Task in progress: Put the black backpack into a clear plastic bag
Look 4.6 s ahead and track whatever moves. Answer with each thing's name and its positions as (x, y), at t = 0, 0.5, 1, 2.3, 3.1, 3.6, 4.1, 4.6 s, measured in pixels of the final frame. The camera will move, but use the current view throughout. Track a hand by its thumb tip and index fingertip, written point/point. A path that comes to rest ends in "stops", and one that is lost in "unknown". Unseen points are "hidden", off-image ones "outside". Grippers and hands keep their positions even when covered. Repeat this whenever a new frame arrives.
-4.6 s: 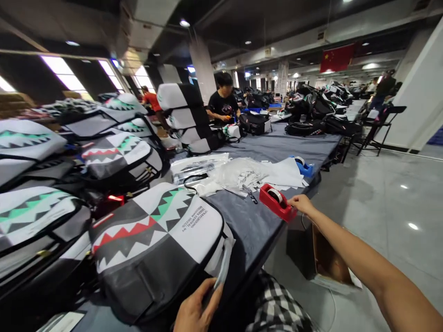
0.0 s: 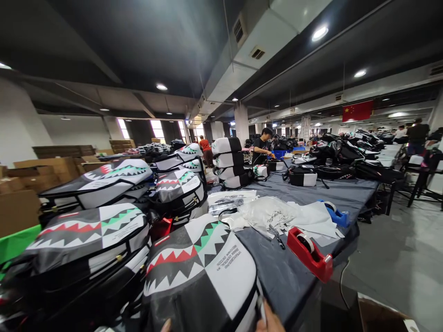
black and white shark-print backpack: (201, 277) (207, 294) (214, 317) (195, 260) (195, 260) (195, 260) (195, 260) (182, 310)

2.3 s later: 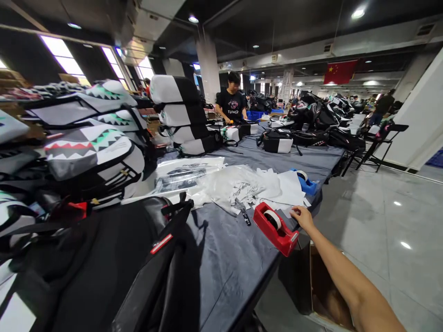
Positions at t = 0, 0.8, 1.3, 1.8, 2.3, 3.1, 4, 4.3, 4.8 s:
black and white shark-print backpack: (97, 267) (97, 267) (97, 267) (97, 267) outside outside outside outside outside
right hand: (289, 209)/(292, 213) (292, 229)/(300, 237) outside/(251, 327) outside outside outside outside unknown

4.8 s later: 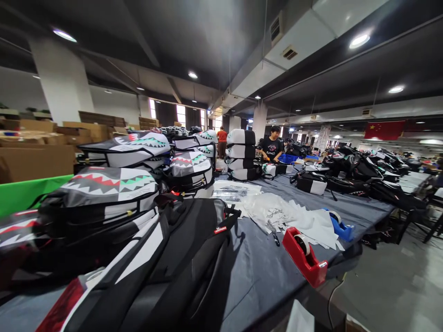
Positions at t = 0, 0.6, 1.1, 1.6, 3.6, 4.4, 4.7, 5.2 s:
black and white shark-print backpack: (166, 278) (164, 276) (158, 278) (147, 287) (145, 297) (146, 299) (150, 298) (149, 295)

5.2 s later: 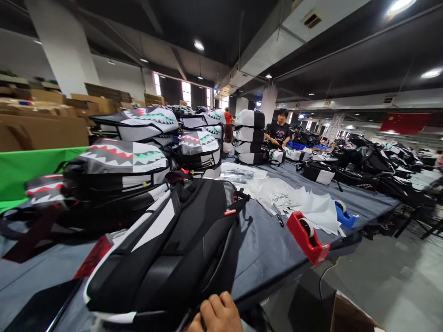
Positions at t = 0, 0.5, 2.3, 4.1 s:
white translucent wrapping sheet: (254, 315) (254, 325) hidden (207, 328)
right hand: (194, 317)/(193, 321) (201, 306)/(203, 319) (305, 256)/(307, 270) (215, 303)/(215, 302)

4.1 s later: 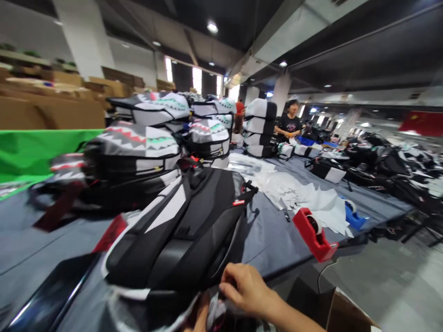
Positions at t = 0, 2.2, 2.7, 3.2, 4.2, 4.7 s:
black and white shark-print backpack: (183, 240) hidden (203, 227) (222, 232) (214, 213) (219, 203)

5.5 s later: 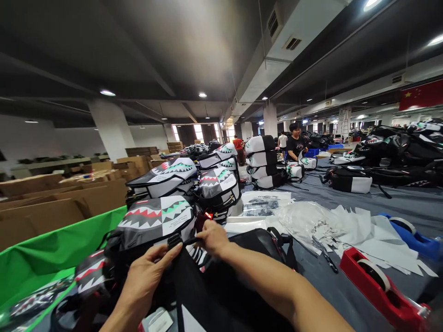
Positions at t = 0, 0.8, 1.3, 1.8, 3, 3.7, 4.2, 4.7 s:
black and white shark-print backpack: (232, 290) (254, 320) (251, 326) (257, 313) (242, 269) (255, 290) (245, 286) (246, 282)
left hand: (183, 245)/(174, 246) (187, 242)/(190, 245) (183, 252)/(187, 252) (223, 237)/(226, 246) (276, 249)/(276, 256) (269, 250)/(274, 252) unknown
right hand: (195, 248)/(195, 247) (209, 261)/(197, 247) (198, 263)/(189, 269) outside (270, 254)/(273, 255) (263, 233)/(265, 223) (243, 248)/(242, 232) (242, 250)/(247, 235)

